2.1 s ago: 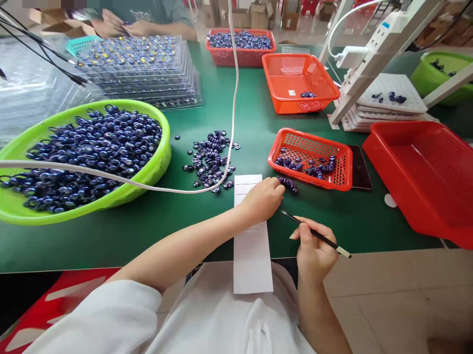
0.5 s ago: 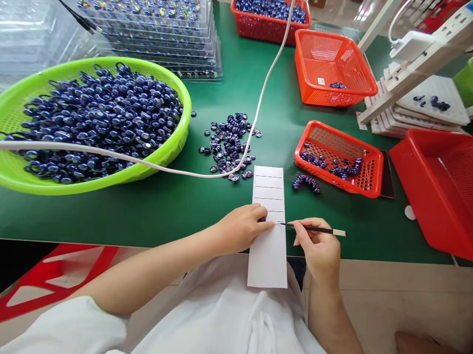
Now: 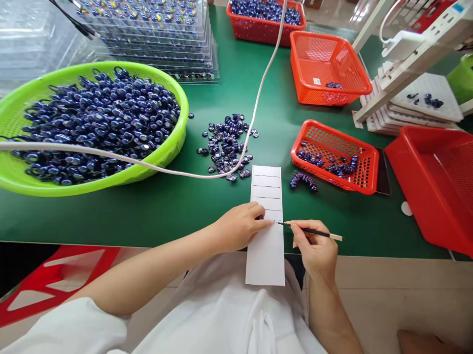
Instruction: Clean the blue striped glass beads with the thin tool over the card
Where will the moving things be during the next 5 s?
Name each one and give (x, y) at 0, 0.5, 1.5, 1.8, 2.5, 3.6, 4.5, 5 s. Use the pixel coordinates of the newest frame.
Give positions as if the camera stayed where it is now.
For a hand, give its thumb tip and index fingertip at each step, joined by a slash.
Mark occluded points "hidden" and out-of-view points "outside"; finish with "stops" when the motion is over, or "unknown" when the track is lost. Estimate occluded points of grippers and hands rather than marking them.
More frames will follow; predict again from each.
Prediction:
black tweezers with pale end: (310, 230) (312, 229) (336, 231) (334, 228) (332, 229) (322, 229) stops
blue striped glass bead: hidden hidden (273, 209) (277, 207) (286, 207) (284, 211) stops
left hand: (258, 225)/(272, 223) (259, 225)/(272, 223) (279, 215)/(276, 212) (290, 218)/(280, 214) (287, 216)/(284, 213) (287, 215)/(289, 208) stops
right hand: (295, 226)/(295, 226) (297, 224)/(297, 225) (325, 221)/(328, 225) (324, 220)/(327, 223) (321, 221)/(324, 224) (307, 221)/(309, 221) (305, 221)/(307, 220) (302, 224)/(304, 220)

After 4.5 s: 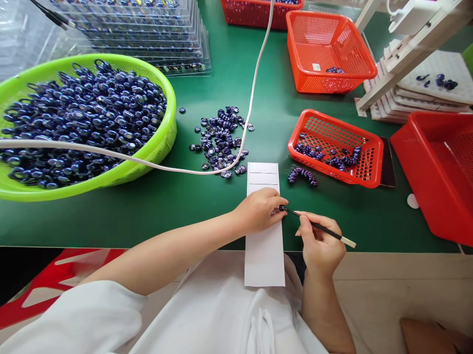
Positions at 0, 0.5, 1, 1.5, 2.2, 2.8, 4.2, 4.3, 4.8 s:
black tweezers with pale end: (319, 226) (317, 227) (314, 233) (322, 227) (315, 224) (319, 226) (342, 222) (341, 223) (335, 223)
left hand: (285, 211)/(287, 205) (284, 211)/(286, 205) (282, 209)/(286, 204) (281, 208)/(285, 204) (281, 209)/(286, 204) (282, 206)/(286, 198) (287, 195)/(292, 195) (285, 196)/(293, 195) (278, 203)/(284, 201)
right hand: (303, 218)/(306, 216) (300, 221)/(303, 217) (298, 228)/(294, 225) (305, 222)/(307, 215) (300, 219)/(300, 214) (305, 220)/(307, 216) (329, 217)/(332, 214) (329, 217)/(332, 214) (322, 218)/(323, 214)

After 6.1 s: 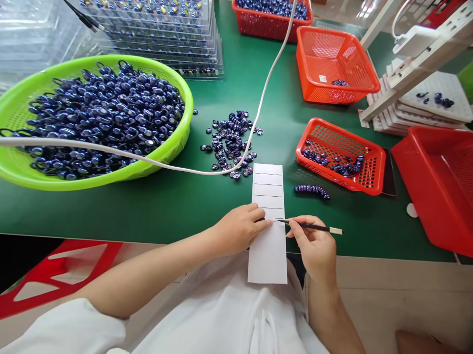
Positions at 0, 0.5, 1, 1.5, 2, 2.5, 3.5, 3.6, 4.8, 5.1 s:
black tweezers with pale end: (309, 225) (310, 231) (309, 228) (327, 229) (336, 227) (334, 227) (326, 230) (325, 229) (318, 239) (318, 241)
white lined card: (268, 223) (268, 223) (268, 223) (275, 223) (280, 226) stops
left hand: (260, 227)/(271, 224) (261, 227)/(270, 224) (262, 227)/(271, 224) (272, 222)/(277, 215) (288, 210)/(292, 210) (287, 211)/(292, 208) (283, 211)/(294, 202) stops
right hand: (293, 222)/(293, 222) (293, 226)/(292, 225) (293, 224)/(293, 223) (308, 223)/(311, 223) (322, 219)/(325, 220) (320, 219)/(322, 220) (307, 222)/(311, 219) (306, 222)/(310, 218) (298, 229)/(303, 226) (298, 230)/(303, 226)

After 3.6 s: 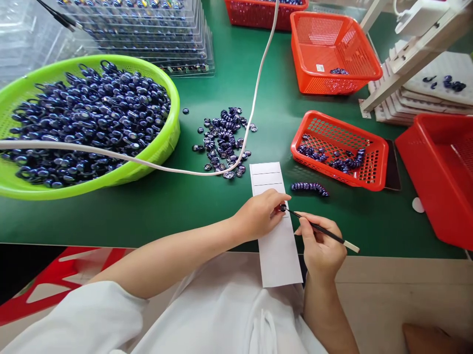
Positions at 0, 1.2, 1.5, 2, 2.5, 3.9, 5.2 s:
black tweezers with pale end: (322, 229) (315, 240) (315, 242) (313, 245) (319, 241) (321, 252) (323, 236)
right hand: (302, 221)/(306, 218) (295, 229)/(299, 226) (294, 230)/(299, 226) (294, 230)/(296, 227) (297, 229)/(301, 225) (298, 233)/(304, 233) (299, 226)/(305, 222)

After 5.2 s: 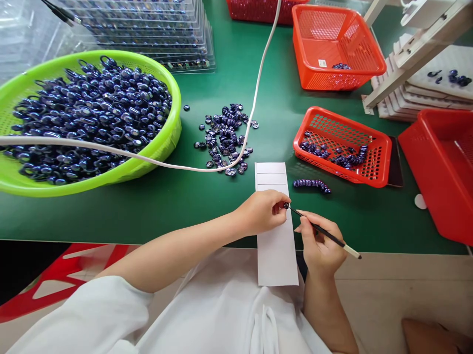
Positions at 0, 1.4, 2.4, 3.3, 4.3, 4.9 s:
black tweezers with pale end: (325, 232) (343, 226) (338, 222) (314, 226) (318, 231) (322, 233)
left hand: (281, 210)/(290, 204) (292, 193)/(299, 180) (288, 189)/(297, 187) (259, 229)/(275, 226) (259, 227)/(273, 225) (260, 223)/(274, 220)
right hand: (302, 222)/(307, 218) (325, 219)/(330, 216) (321, 217)/(325, 214) (297, 224)/(299, 223) (300, 226)/(302, 227) (306, 229)/(308, 230)

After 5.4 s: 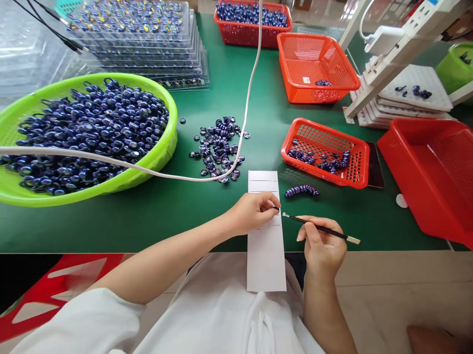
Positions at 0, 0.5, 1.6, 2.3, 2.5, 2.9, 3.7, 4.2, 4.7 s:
black tweezers with pale end: (322, 228) (319, 228) (314, 227) (300, 241) (310, 233) (310, 229) (312, 227) (317, 230) (329, 234)
left hand: (277, 211)/(279, 210) (277, 217)/(282, 209) (275, 217)/(281, 210) (272, 214)/(279, 208) (273, 215)/(279, 209) (272, 214)/(280, 209) (273, 215)/(280, 209) (245, 188)/(253, 176) (290, 204)/(291, 192)
right hand: (308, 222)/(312, 223) (303, 221)/(306, 221) (296, 222)/(298, 220) (287, 234)/(282, 232) (293, 229)/(294, 223) (294, 224)/(294, 218) (296, 223)/(295, 217) (302, 225)/(303, 221) (315, 224)/(317, 224)

